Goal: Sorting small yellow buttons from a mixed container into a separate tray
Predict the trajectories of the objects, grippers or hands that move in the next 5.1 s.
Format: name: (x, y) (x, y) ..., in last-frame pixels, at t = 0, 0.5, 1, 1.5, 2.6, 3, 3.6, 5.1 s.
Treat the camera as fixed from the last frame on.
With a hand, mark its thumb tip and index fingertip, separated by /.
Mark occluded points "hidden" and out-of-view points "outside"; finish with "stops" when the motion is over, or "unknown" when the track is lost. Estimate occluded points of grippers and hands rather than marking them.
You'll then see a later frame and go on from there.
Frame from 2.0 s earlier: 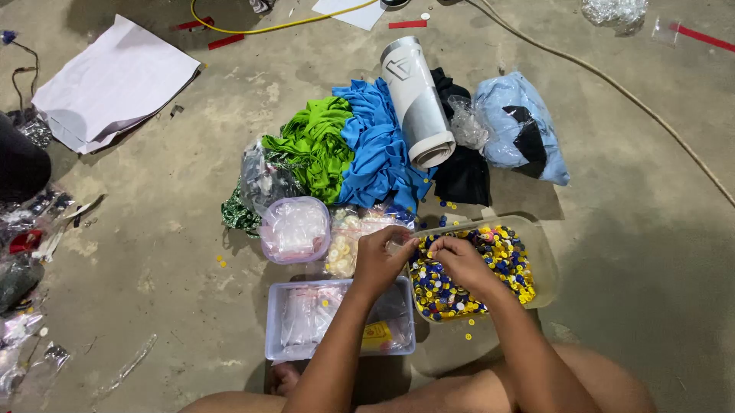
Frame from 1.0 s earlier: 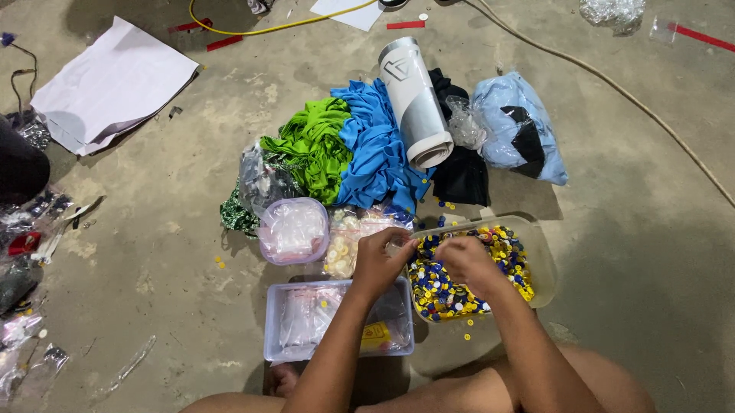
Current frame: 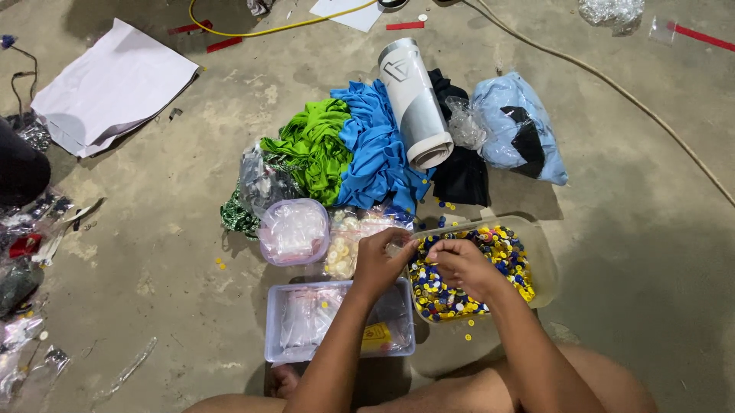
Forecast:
small clear plastic bag: (397, 248) (409, 253) (440, 269) (444, 270) (408, 248) (408, 247) stops
left hand: (416, 242)/(410, 238) (426, 259)/(418, 240) (462, 276)/(456, 254) (464, 276)/(455, 256) (430, 251)/(417, 230) (431, 249)/(418, 229) (430, 248)/(417, 230) (423, 241)/(413, 227)
right hand: (428, 256)/(431, 259) (465, 231)/(448, 235) (489, 242)/(467, 244) (488, 253)/(466, 247) (431, 294)/(428, 289) (431, 296)/(431, 292) (425, 294)/(419, 286) (429, 272)/(425, 261)

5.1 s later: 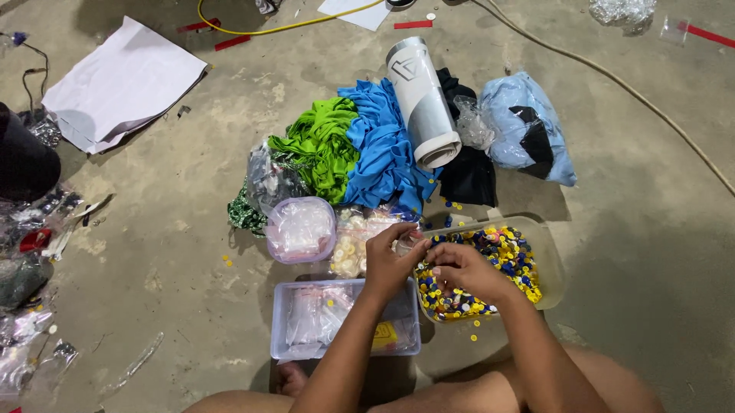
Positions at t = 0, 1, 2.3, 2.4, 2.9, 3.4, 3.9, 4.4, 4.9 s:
small clear plastic bag: (408, 243) (429, 258) (412, 248) (412, 247) (411, 246) (412, 246) (423, 253) (439, 265) (436, 268)
left hand: (428, 240)/(418, 226) (450, 267)/(443, 244) (430, 249)/(423, 234) (430, 249)/(423, 233) (430, 249)/(422, 234) (429, 247)/(422, 234) (439, 260)/(433, 241) (462, 269)/(453, 254) (461, 268)/(455, 261)
right hand: (433, 271)/(430, 261) (436, 256)/(439, 245) (450, 258)/(446, 256) (452, 254)/(447, 249) (471, 265)/(469, 259) (460, 278)/(455, 270) (466, 257)/(463, 239) (446, 258)/(443, 249) (443, 263)/(438, 258)

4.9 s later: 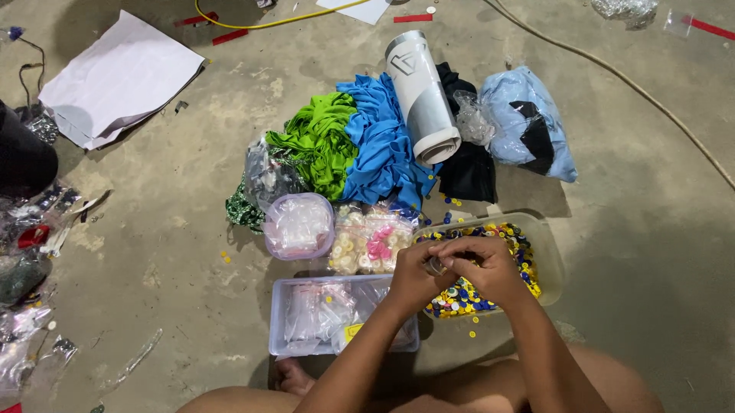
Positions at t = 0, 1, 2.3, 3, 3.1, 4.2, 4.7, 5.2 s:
small clear plastic bag: (435, 265) (401, 238) (405, 239) (426, 252) (430, 256) (403, 237) stops
left hand: (461, 265)/(455, 258) (423, 239)/(410, 221) (426, 236)/(416, 224) (443, 258)/(439, 237) (451, 261)/(444, 239) (426, 241)/(409, 217) stops
right hand: (442, 260)/(437, 255) (454, 253)/(445, 245) (445, 250)/(441, 246) (450, 241)/(449, 238) (439, 247)/(438, 240) (459, 259)/(454, 254) (457, 263)/(453, 260) (461, 245)/(457, 241)

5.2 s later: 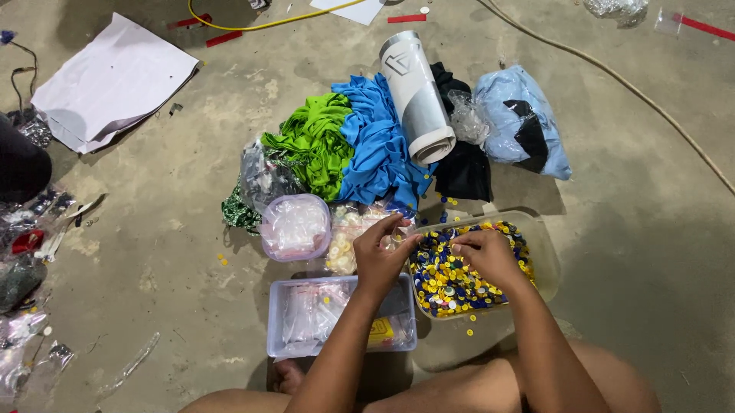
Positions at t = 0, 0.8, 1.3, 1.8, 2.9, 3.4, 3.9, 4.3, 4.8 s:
small clear plastic bag: (397, 237) (398, 239) (397, 239) (399, 239) (416, 244) (433, 257) (432, 251) (420, 246) (429, 249)
left hand: (421, 235)/(402, 215) (425, 237)/(406, 216) (425, 237)/(406, 217) (423, 237)/(406, 217) (439, 257)/(421, 225) (459, 269)/(447, 236) (456, 264)/(438, 231) (439, 244)/(417, 229) (423, 228)/(427, 221)
right hand: (458, 243)/(454, 240) (439, 257)/(435, 256) (429, 265)/(430, 260) (430, 267)/(429, 263) (448, 239)/(447, 238) (451, 236)/(436, 232) (474, 232)/(459, 224) (428, 286)/(427, 242) (443, 248)/(432, 247)

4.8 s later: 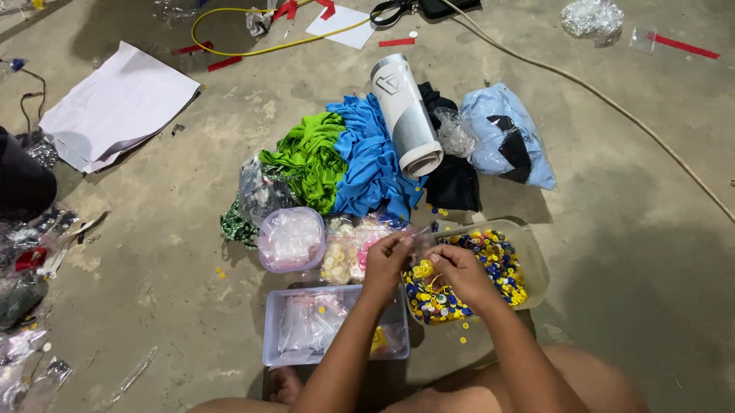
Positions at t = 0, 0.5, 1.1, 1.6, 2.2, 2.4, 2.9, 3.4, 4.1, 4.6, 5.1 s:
small clear plastic bag: (420, 257) (421, 255) (418, 257) (417, 256) (415, 258) (426, 264) (435, 276) (431, 274) (406, 251) stops
small yellow button: hidden hidden hidden hidden (458, 259) (454, 255) (440, 271) hidden hidden hidden hidden
left hand: (413, 236)/(416, 229) (411, 238)/(411, 242) (413, 241)/(410, 241) (415, 249)/(403, 237) (428, 261)/(420, 252) (440, 271)/(435, 254) (453, 275)/(451, 269) (447, 294)/(444, 268) (430, 257)/(413, 240) (427, 252)/(414, 239) (426, 252)/(413, 239)
right hand: (434, 256)/(424, 255) (432, 256)/(428, 253) (482, 261)/(476, 253) (458, 278)/(457, 262) (458, 263)/(456, 254) (449, 255)/(445, 245) (440, 271)/(431, 266) (445, 273)/(437, 278) (470, 273)/(469, 255) (470, 258)/(468, 248) (469, 264)/(458, 255)

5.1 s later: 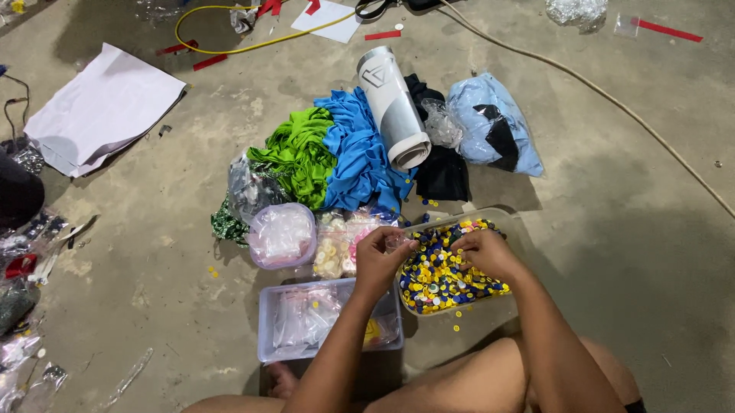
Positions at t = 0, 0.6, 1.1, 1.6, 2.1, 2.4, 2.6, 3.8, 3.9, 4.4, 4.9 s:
small clear plastic bag: (395, 243) (396, 244) (397, 244) (411, 252) (423, 258) (422, 257) (414, 250) stops
left hand: (417, 245)/(404, 232) (418, 246)/(404, 232) (418, 245)/(406, 233) (435, 263)/(420, 242) (444, 267)/(429, 245) (444, 269)/(428, 244) (437, 263)/(419, 238) (424, 266)/(413, 245) stops
right hand: (461, 255)/(451, 247) (463, 245)/(454, 237) (460, 252)/(453, 239) (455, 232)/(455, 215) (432, 250)/(424, 238) (438, 249)/(428, 239) (471, 239)/(459, 227) (452, 266)/(440, 257) (460, 254)/(449, 249) (438, 270)/(440, 262) (446, 247)/(444, 240)

